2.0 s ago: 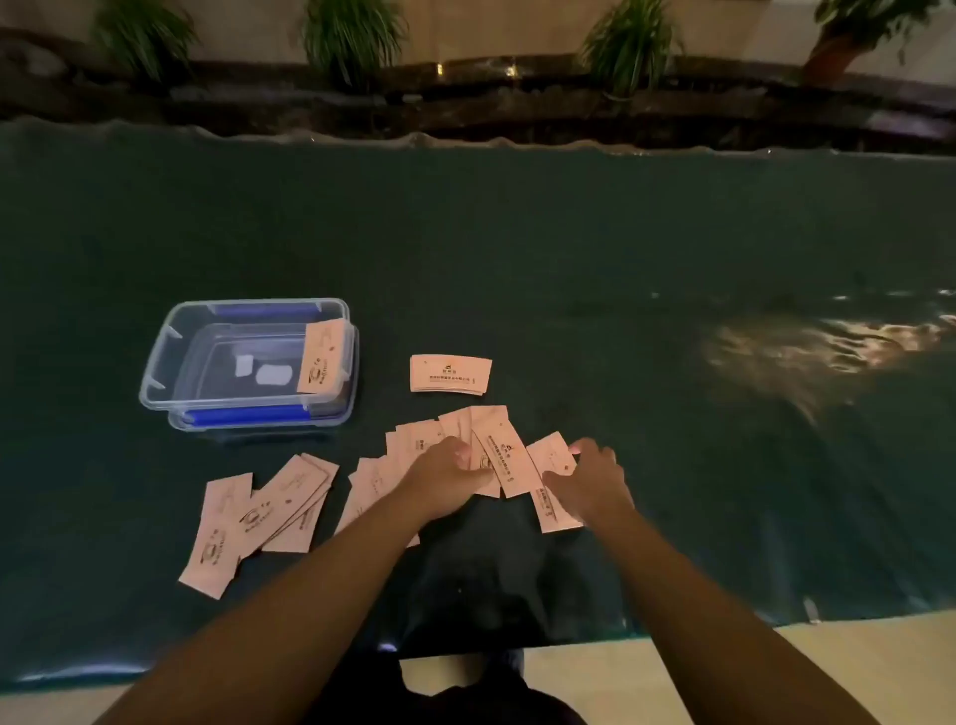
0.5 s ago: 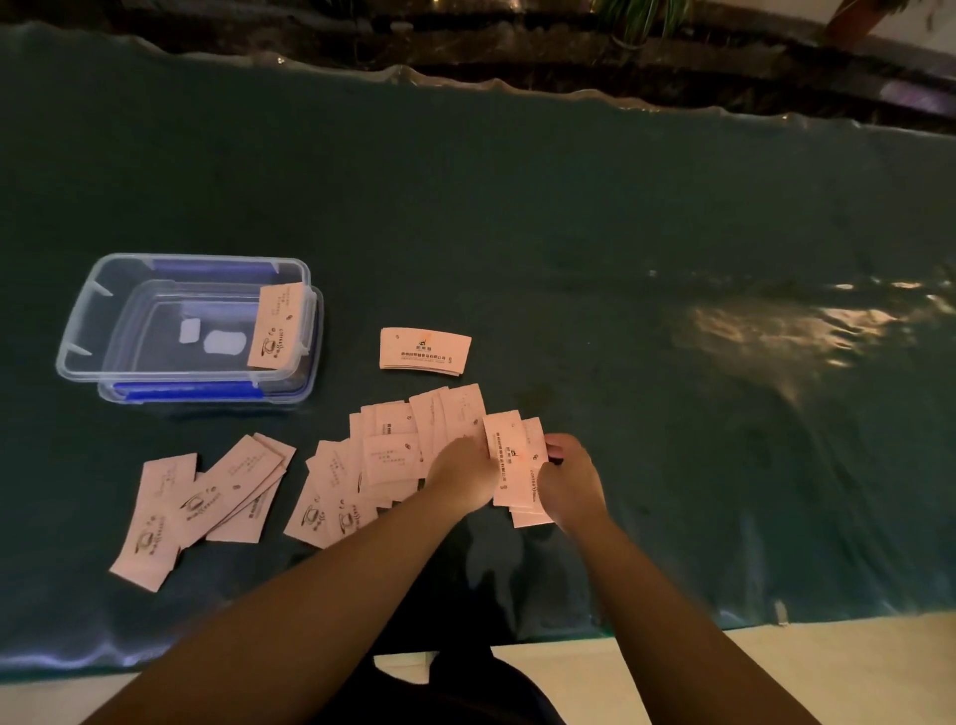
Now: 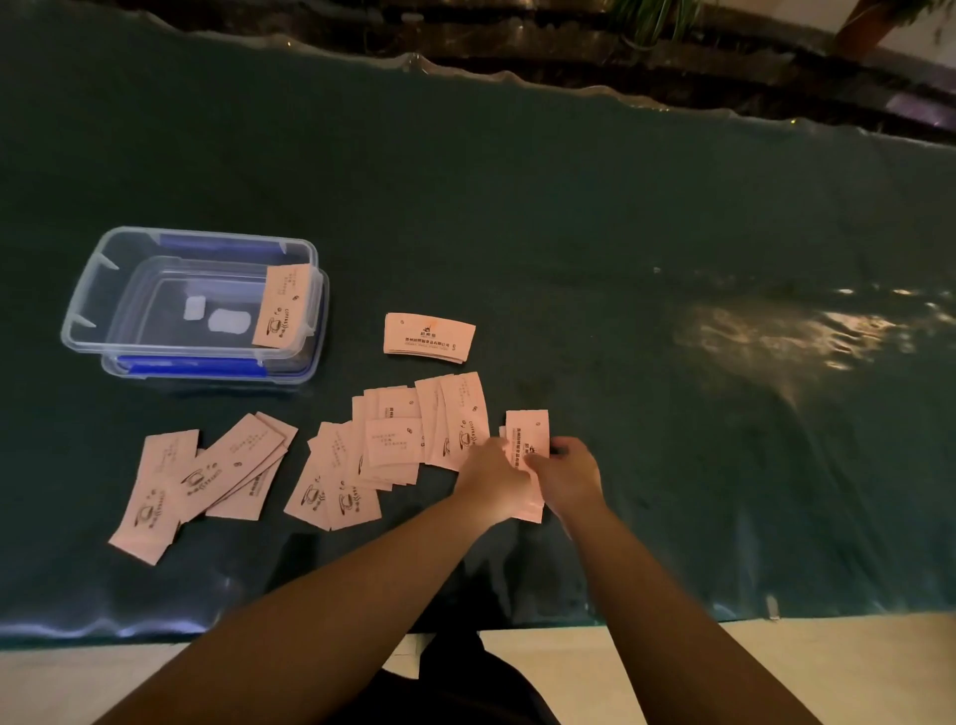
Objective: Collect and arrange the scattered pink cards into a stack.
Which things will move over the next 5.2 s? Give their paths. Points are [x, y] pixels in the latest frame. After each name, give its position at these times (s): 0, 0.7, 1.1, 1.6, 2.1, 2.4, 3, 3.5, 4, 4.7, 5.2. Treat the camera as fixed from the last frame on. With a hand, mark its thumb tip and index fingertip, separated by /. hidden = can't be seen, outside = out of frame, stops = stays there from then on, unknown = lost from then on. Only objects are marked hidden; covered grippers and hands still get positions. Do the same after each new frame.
stack of pink cards: [527, 460] [490, 423] [467, 419] [454, 430] [438, 456] [440, 456] [435, 420] [400, 428] [411, 448] [419, 455] [362, 476]
left hand: [519, 468]/[505, 437] [464, 427]/[451, 410] [469, 426]/[451, 405] [461, 449]/[445, 436] [440, 470]/[430, 463] [441, 460]/[432, 457] [379, 434]/[353, 419] [388, 435]/[361, 423] [403, 457]/[389, 450] [341, 481]/[310, 458] [324, 470]/[317, 463]
right hand: [532, 460]/[543, 443] [504, 415]/[496, 409] [472, 411]/[477, 401] [449, 436]/[455, 407] [440, 453]/[427, 426] [433, 461]/[431, 427] [431, 414]/[435, 395] [401, 430]/[415, 411] [401, 447]/[424, 425] [408, 449]/[423, 431] [360, 472]/[375, 452]

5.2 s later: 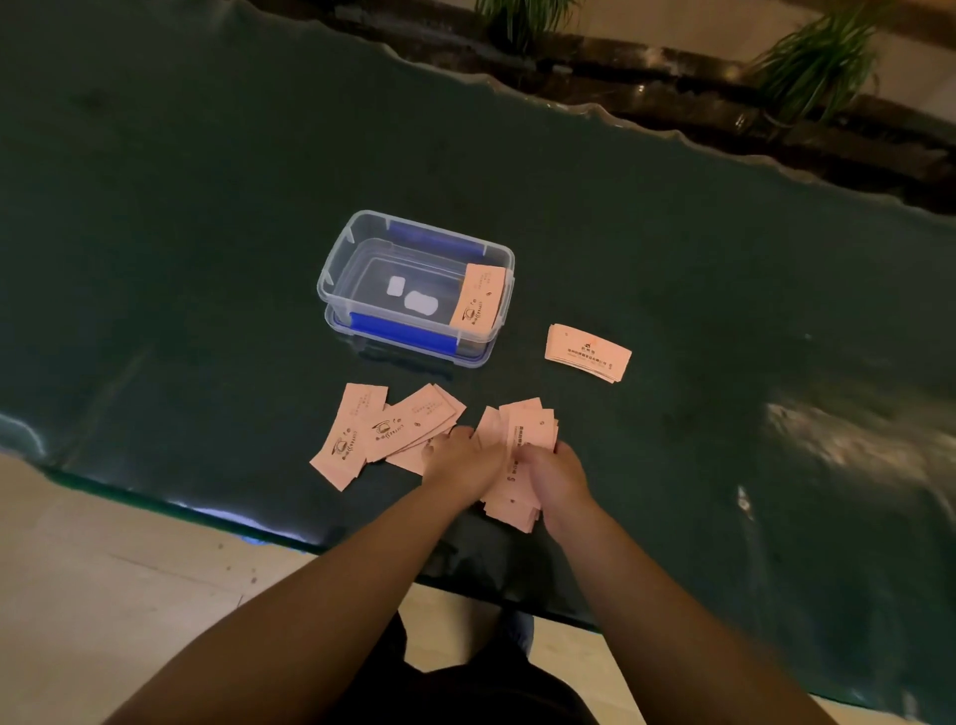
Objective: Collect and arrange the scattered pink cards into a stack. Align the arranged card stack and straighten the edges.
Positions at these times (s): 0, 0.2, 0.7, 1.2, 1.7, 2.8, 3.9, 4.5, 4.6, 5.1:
stack of pink cards: [518, 460] [513, 459] [504, 456] [491, 439] [460, 430] [425, 428] [405, 419] [371, 419] [367, 416] [437, 404]
left hand: [495, 446]/[477, 440] [498, 444]/[481, 438] [492, 447]/[490, 440] [462, 424]/[459, 400] [425, 422]/[426, 417] [358, 422]/[341, 417] [384, 404]/[390, 397] [369, 399]/[384, 403] [366, 397]/[384, 400] [435, 389]/[457, 380]
right hand: [519, 457]/[527, 443] [518, 448]/[521, 445] [495, 447]/[523, 448] [487, 429]/[489, 428] [458, 422]/[454, 416] [417, 414]/[442, 414] [404, 394]/[409, 407] [374, 400]/[365, 399] [373, 398]/[365, 396] [450, 384]/[448, 384]

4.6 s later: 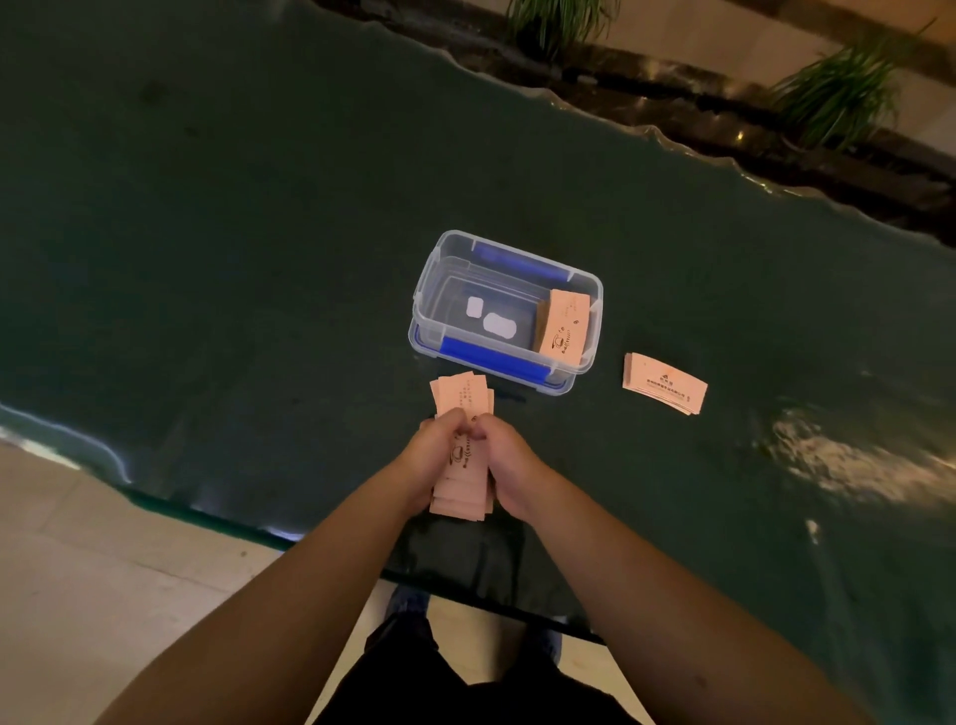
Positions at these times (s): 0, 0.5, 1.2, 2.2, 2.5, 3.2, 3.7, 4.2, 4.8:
stack of pink cards: [462, 447] [548, 441] [729, 400] [668, 375] [665, 375] [672, 380] [681, 390] [677, 417] [668, 411]
left hand: [467, 429]/[475, 430] [546, 426]/[562, 416] [736, 398]/[708, 385] [658, 355]/[631, 363] [655, 353]/[620, 361] [671, 366]/[640, 369] [710, 394]/[688, 388] [677, 453]/[677, 391] [680, 464]/[652, 363]
right hand: [472, 430]/[455, 424] [571, 425]/[553, 420] [755, 405]/[757, 393] [689, 365]/[697, 376] [682, 368]/[698, 377] [694, 380]/[685, 388] [701, 403]/[684, 409] [671, 469]/[668, 407] [659, 451]/[677, 383]

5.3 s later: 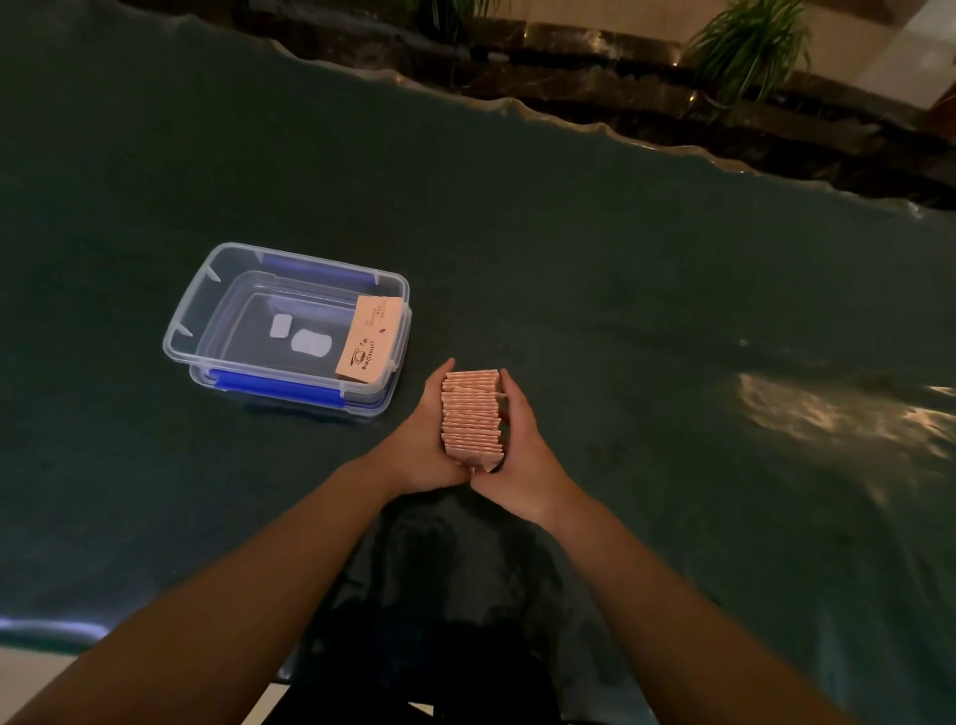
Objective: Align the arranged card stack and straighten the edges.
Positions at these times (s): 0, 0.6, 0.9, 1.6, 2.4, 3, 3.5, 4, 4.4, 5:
stack of pink cards: [474, 419] [473, 422] [473, 422] [473, 417] [472, 419] [476, 419] [471, 416] [470, 423] [472, 412] [495, 432]
left hand: [496, 478]/[454, 357] [490, 476]/[466, 364] [487, 468]/[476, 378] [486, 463]/[477, 374] [480, 466]/[477, 379] [482, 462]/[473, 374] [482, 467]/[466, 375] [491, 471]/[476, 390] [487, 451]/[477, 398] [472, 482]/[464, 403]
right hand: [459, 476]/[499, 376] [465, 472]/[461, 382] [468, 471]/[459, 381] [465, 430]/[486, 364] [491, 360]/[482, 362] [562, 297]/[550, 281] [488, 365]/[470, 374] [479, 382]/[469, 371] [475, 458]/[508, 392] [504, 490]/[532, 400]

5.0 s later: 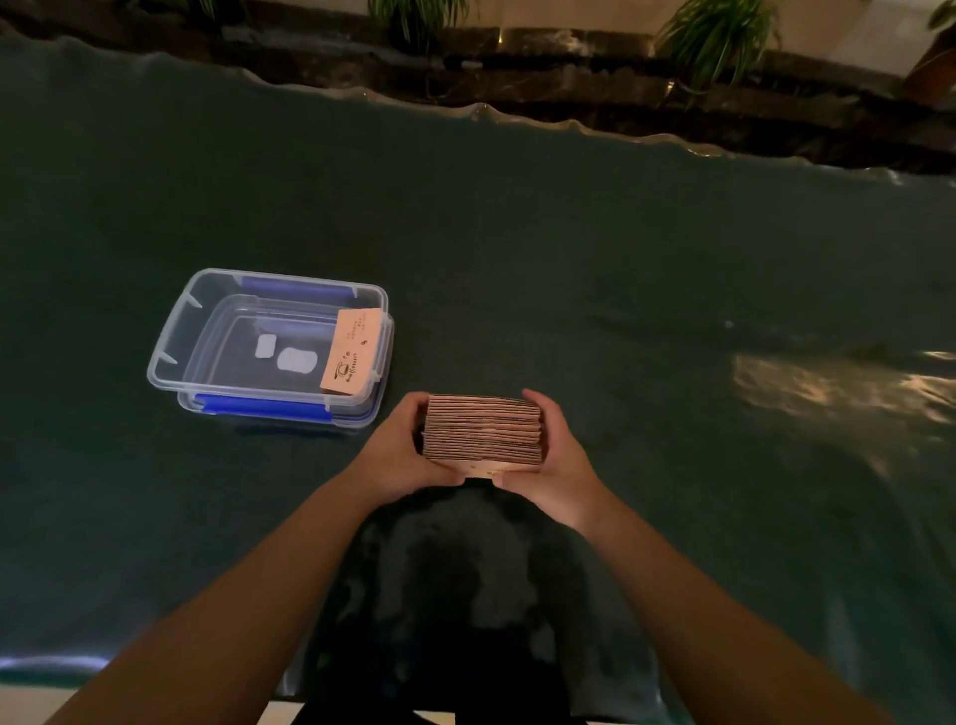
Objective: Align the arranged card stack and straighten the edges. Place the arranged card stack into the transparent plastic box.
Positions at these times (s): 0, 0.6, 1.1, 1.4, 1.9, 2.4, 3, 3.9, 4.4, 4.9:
stack of pink cards: [482, 433] [484, 439] [485, 447] [482, 448] [482, 444] [490, 442] [400, 355] [269, 336] [293, 344] [281, 339]
left hand: [462, 486]/[450, 407] [473, 484]/[438, 381] [466, 487]/[447, 395] [464, 487]/[449, 411] [464, 486]/[450, 384] [462, 482]/[457, 406] [395, 374]/[389, 337] [270, 319]/[286, 319] [290, 326]/[298, 332] [278, 322]/[281, 326]
right hand: [496, 490]/[518, 399] [496, 482]/[533, 394] [499, 487]/[546, 397] [494, 490]/[535, 398] [496, 484]/[530, 394] [499, 491]/[515, 422] [383, 402]/[407, 379] [261, 318]/[280, 331] [288, 332]/[299, 340] [300, 330]/[299, 329]

